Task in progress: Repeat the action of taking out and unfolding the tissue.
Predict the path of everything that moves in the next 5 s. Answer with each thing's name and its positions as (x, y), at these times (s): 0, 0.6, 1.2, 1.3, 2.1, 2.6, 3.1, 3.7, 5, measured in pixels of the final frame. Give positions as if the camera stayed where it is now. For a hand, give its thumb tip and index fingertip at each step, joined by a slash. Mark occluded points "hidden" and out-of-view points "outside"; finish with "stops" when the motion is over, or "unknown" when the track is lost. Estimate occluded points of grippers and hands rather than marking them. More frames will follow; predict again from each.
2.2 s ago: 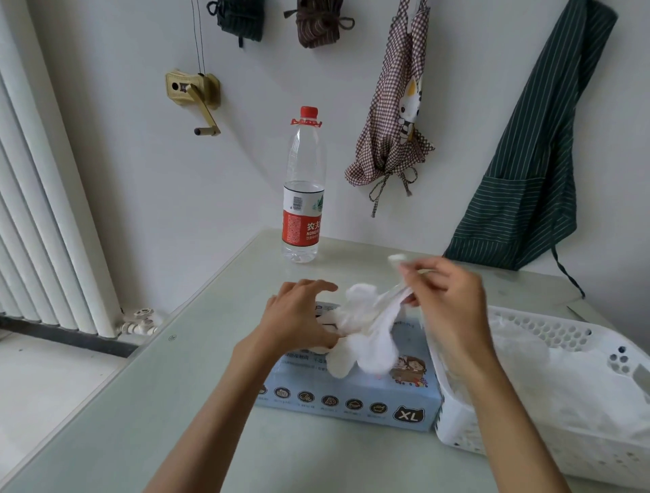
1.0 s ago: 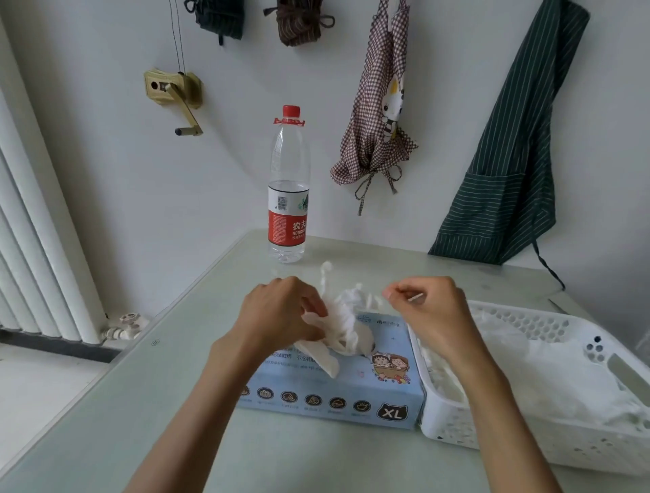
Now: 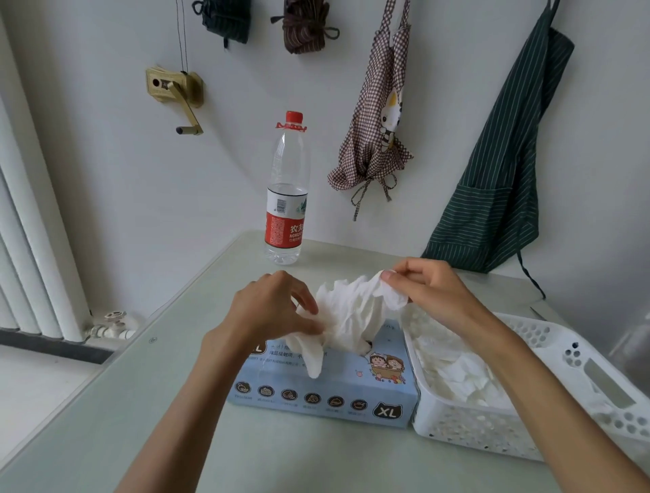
white disposable glove: (364, 303) (411, 282) (455, 293) (489, 307) (600, 318) (596, 301) (612, 296) (503, 358) (504, 359)
left hand: (329, 325)/(317, 310) (322, 312)/(316, 298) (458, 251)/(437, 249) (476, 245)/(460, 247) (496, 318)/(484, 229) (521, 268)/(506, 281) (476, 254)/(492, 262) (445, 295)/(449, 296) (443, 360)/(469, 320)
right hand: (379, 273)/(379, 285) (422, 224)/(418, 236) (454, 300)/(453, 287) (466, 300)/(471, 294) (553, 269)/(542, 263) (624, 254)/(617, 251) outside (557, 328)/(556, 333) (535, 377)/(511, 352)

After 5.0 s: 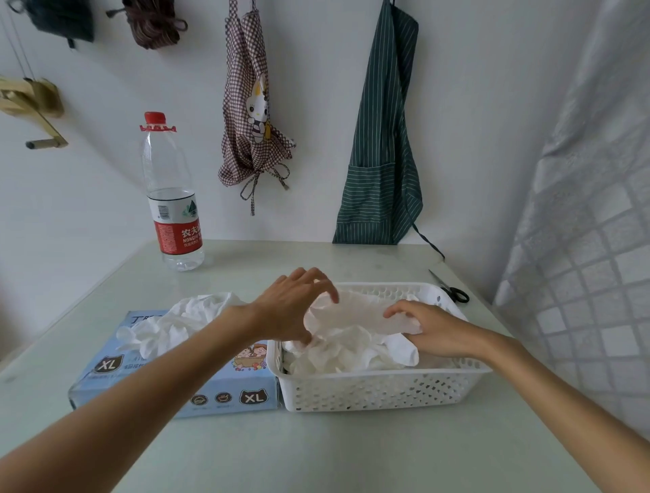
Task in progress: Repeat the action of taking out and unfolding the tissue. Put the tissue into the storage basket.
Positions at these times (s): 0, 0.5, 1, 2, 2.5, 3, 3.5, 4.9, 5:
white disposable glove: (361, 325) (356, 331) (355, 330) (349, 335) stops
white disposable glove: (193, 317) (193, 317) (193, 317) (193, 317) (193, 317) (193, 317) (161, 327) (207, 269) (201, 248)
left hand: (315, 337)/(339, 295) (348, 307)/(334, 294) (341, 324)/(339, 297) (324, 370)/(309, 311) (332, 348)/(313, 300) (201, 303)/(220, 284) (156, 307)/(158, 306) (188, 325)/(197, 275) (202, 327)/(204, 267)
right hand: (396, 335)/(379, 316) (370, 341)/(384, 334) (362, 327)/(364, 317) (398, 361)/(390, 307) (382, 332)/(404, 351) (328, 296)/(354, 324) (190, 309)/(195, 288) (247, 208)/(246, 221) (251, 204)/(248, 218)

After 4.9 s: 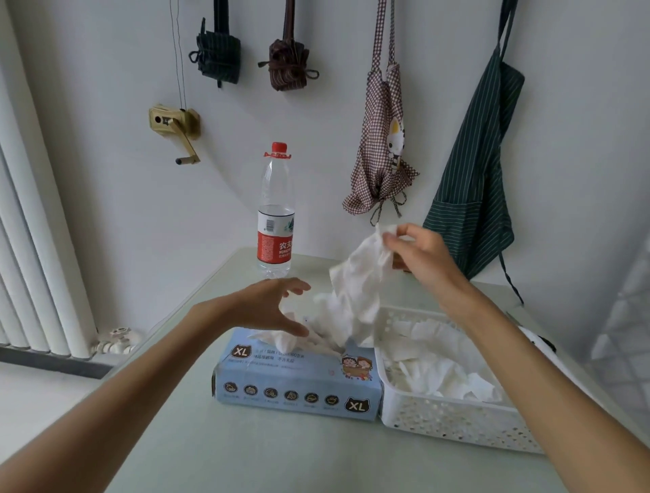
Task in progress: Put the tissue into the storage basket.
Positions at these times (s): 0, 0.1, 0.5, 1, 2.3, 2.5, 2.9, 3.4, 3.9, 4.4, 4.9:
white disposable glove: (357, 285) (359, 267) (409, 268) (462, 302) (585, 310) (593, 319) (540, 263) (433, 265) (472, 347) (468, 364) (492, 363)
left hand: (310, 329)/(311, 286) (324, 332)/(318, 280) (379, 307)/(379, 280) (441, 278)/(431, 286) (521, 287)/(530, 290) (508, 279)/(503, 289) (461, 256)/(467, 267) (350, 218)/(360, 218) (436, 289)/(425, 286) (457, 303)/(447, 292) (458, 386)/(444, 337)
right hand: (378, 236)/(374, 246) (383, 233)/(381, 244) (445, 230)/(439, 232) (462, 264)/(444, 276) (540, 249)/(519, 257) (557, 236)/(535, 248) (544, 210)/(564, 238) (436, 206)/(448, 234) (500, 317)/(511, 339) (515, 345)/(511, 339) (526, 337)/(521, 317)

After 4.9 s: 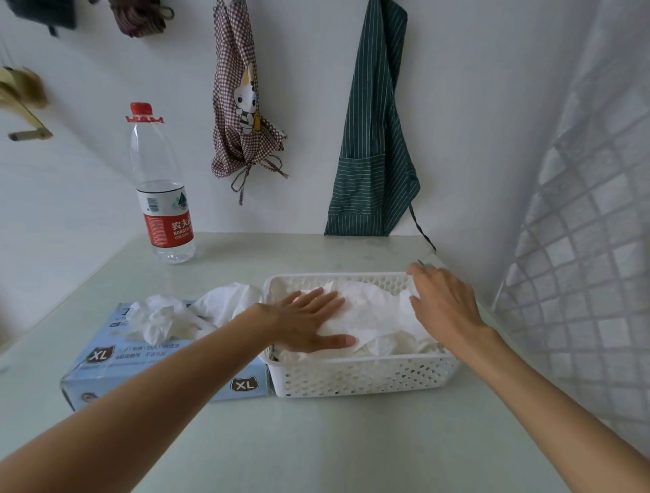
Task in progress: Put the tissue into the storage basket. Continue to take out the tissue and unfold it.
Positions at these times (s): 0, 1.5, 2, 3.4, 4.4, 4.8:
white disposable glove: (364, 317) (339, 324) stops
white disposable glove: (225, 304) (225, 304) (202, 305) (205, 307) (331, 235) (289, 213)
left hand: (349, 343)/(344, 296) (223, 289)/(225, 261) (186, 324)/(172, 298) (218, 279)/(223, 278) (274, 226)/(289, 244) (230, 189)/(248, 203)
right hand: (414, 283)/(410, 264) (317, 302)/(320, 285) (217, 284)/(222, 281) (228, 253)/(229, 257) (370, 180)/(360, 194) (343, 147)/(341, 188)

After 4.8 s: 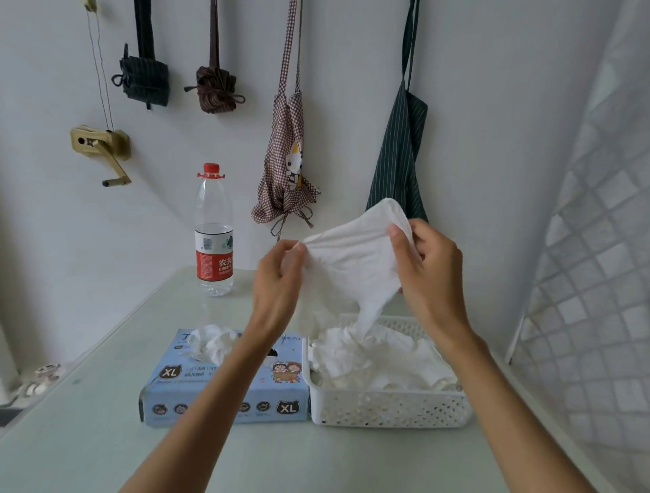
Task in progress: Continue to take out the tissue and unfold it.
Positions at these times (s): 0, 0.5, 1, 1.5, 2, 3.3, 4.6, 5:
white disposable glove: (350, 266) (379, 348) (379, 354) (384, 356) stops
white disposable glove: (211, 344) (211, 344) (211, 344) (211, 344) (211, 344) (219, 330) (235, 318) (238, 323)
left hand: (299, 243)/(310, 254) (356, 308)/(347, 310) (367, 313)/(360, 299) (372, 387)/(352, 327) (358, 386)/(337, 327) (236, 306)/(239, 291) (232, 289)/(227, 300) (220, 299)/(203, 304)
right hand: (393, 222)/(390, 250) (424, 328)/(429, 346) (423, 332)/(433, 323) (398, 383)/(405, 345) (409, 381)/(412, 335) (234, 327)/(239, 326) (225, 327)/(263, 304) (267, 310)/(265, 309)

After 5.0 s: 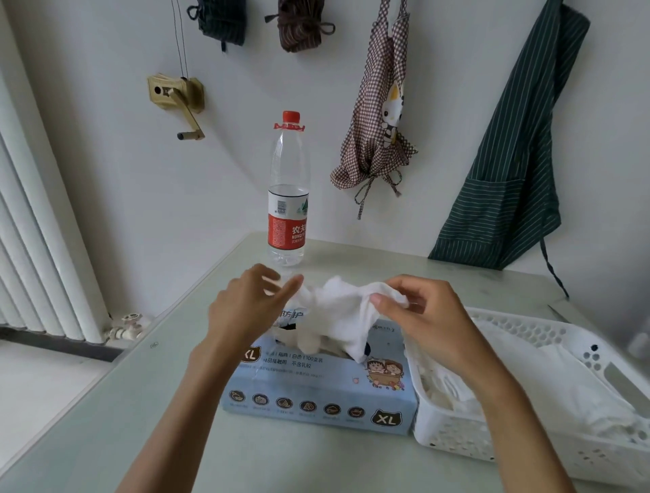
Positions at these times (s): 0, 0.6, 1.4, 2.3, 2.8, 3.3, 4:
white disposable glove: (340, 310) (347, 294) (539, 359) (475, 256) (505, 363) (485, 362) (510, 373)
left hand: (305, 274)/(283, 277) (370, 250)/(367, 258) (542, 320)/(534, 234) (407, 180)/(414, 186) (515, 302)/(497, 296) (471, 279)/(482, 280) (508, 357)/(509, 324)
right hand: (370, 294)/(364, 293) (368, 316)/(372, 294) (519, 212)/(508, 219) (548, 143)/(546, 160) (586, 321)/(580, 325) (582, 340)/(577, 330) (550, 348)/(541, 326)

